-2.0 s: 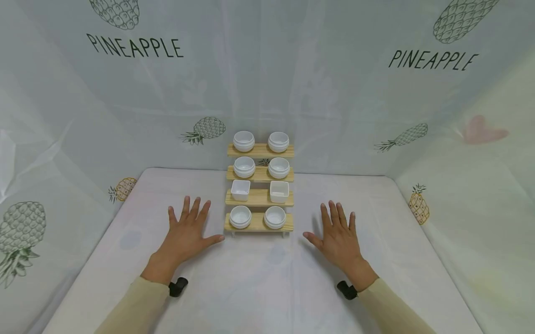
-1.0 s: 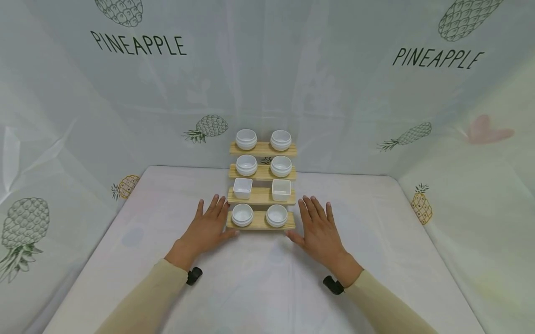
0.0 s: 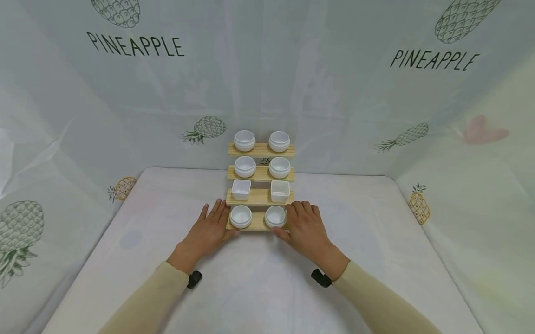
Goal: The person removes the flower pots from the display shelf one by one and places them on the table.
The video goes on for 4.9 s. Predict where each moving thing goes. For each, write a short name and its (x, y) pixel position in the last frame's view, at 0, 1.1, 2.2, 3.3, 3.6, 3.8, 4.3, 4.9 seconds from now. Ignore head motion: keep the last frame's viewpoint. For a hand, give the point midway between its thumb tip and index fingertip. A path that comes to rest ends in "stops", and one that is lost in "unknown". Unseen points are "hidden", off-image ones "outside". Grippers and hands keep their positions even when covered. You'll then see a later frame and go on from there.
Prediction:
round white flower pot: (275, 217) (276, 217) (279, 218) (312, 203) (308, 197) stops
right hand: (281, 223) (282, 222) (284, 223) (317, 205) (315, 198) stops

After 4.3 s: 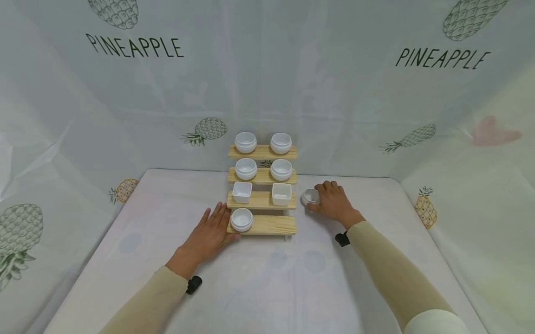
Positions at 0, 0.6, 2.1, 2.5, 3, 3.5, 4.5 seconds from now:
round white flower pot: (242, 220) (242, 220) (242, 220) (242, 220) (241, 220) (255, 228) (329, 207)
right hand: (315, 199) (316, 199) (256, 224) (243, 227) (243, 225) (258, 231) (335, 211)

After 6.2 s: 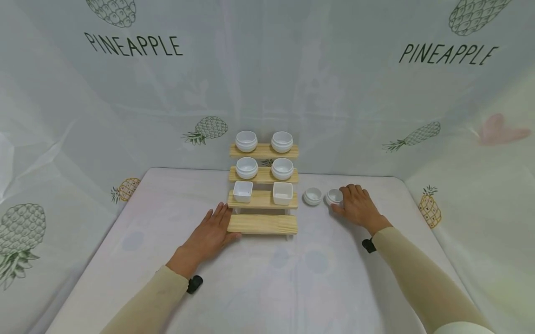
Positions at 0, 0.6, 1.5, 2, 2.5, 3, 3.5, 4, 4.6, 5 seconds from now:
square white flower pot: (283, 193) (283, 193) (283, 193) (283, 193) (283, 193) (283, 195) (309, 194) (317, 213) (313, 213) (313, 213)
right hand: (342, 201) (341, 200) (326, 190) (305, 193) (289, 195) (290, 198) (316, 197) (326, 215) (321, 216) (321, 214)

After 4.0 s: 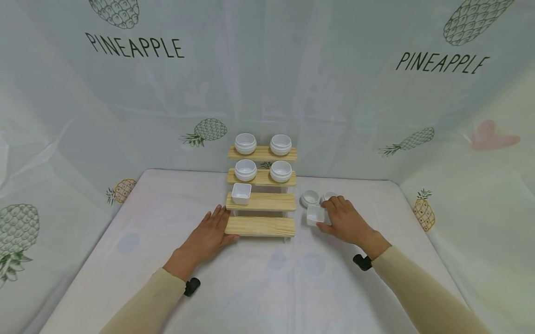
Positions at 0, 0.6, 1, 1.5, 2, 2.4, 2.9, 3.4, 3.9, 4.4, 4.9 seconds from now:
square white flower pot: (242, 193) (242, 193) (242, 193) (242, 193) (242, 193) (242, 193) (242, 193) (242, 193) (240, 196) (248, 202) (273, 206)
right hand: (323, 218) (319, 219) (319, 217) (319, 216) (316, 210) (295, 201) (252, 198) (245, 196) (246, 199) (256, 205) (281, 209)

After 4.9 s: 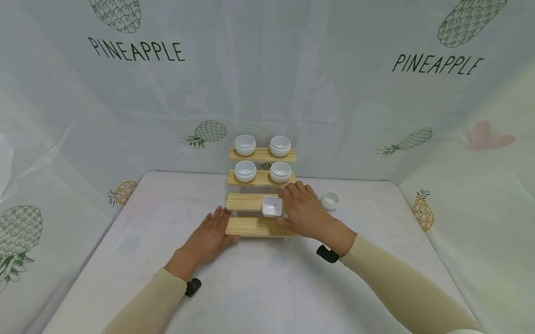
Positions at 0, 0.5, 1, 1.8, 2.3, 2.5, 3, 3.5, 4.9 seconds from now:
square white flower pot: (273, 207) (301, 203) (326, 207) (334, 217) stops
right hand: (281, 210) (310, 207) (335, 211) (344, 220) (341, 220) (341, 219) (341, 219) (340, 217) (285, 175)

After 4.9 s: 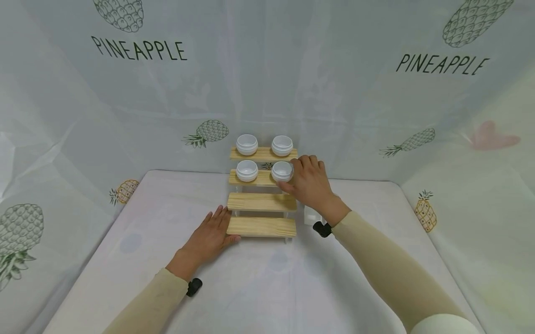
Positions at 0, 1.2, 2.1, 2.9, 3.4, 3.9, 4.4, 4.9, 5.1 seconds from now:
round white flower pot: (283, 172) (284, 178) (307, 206) (311, 234) stops
right hand: (287, 175) (290, 181) (313, 210) (318, 240) (319, 241) (319, 239) (319, 239) (318, 228) (310, 214)

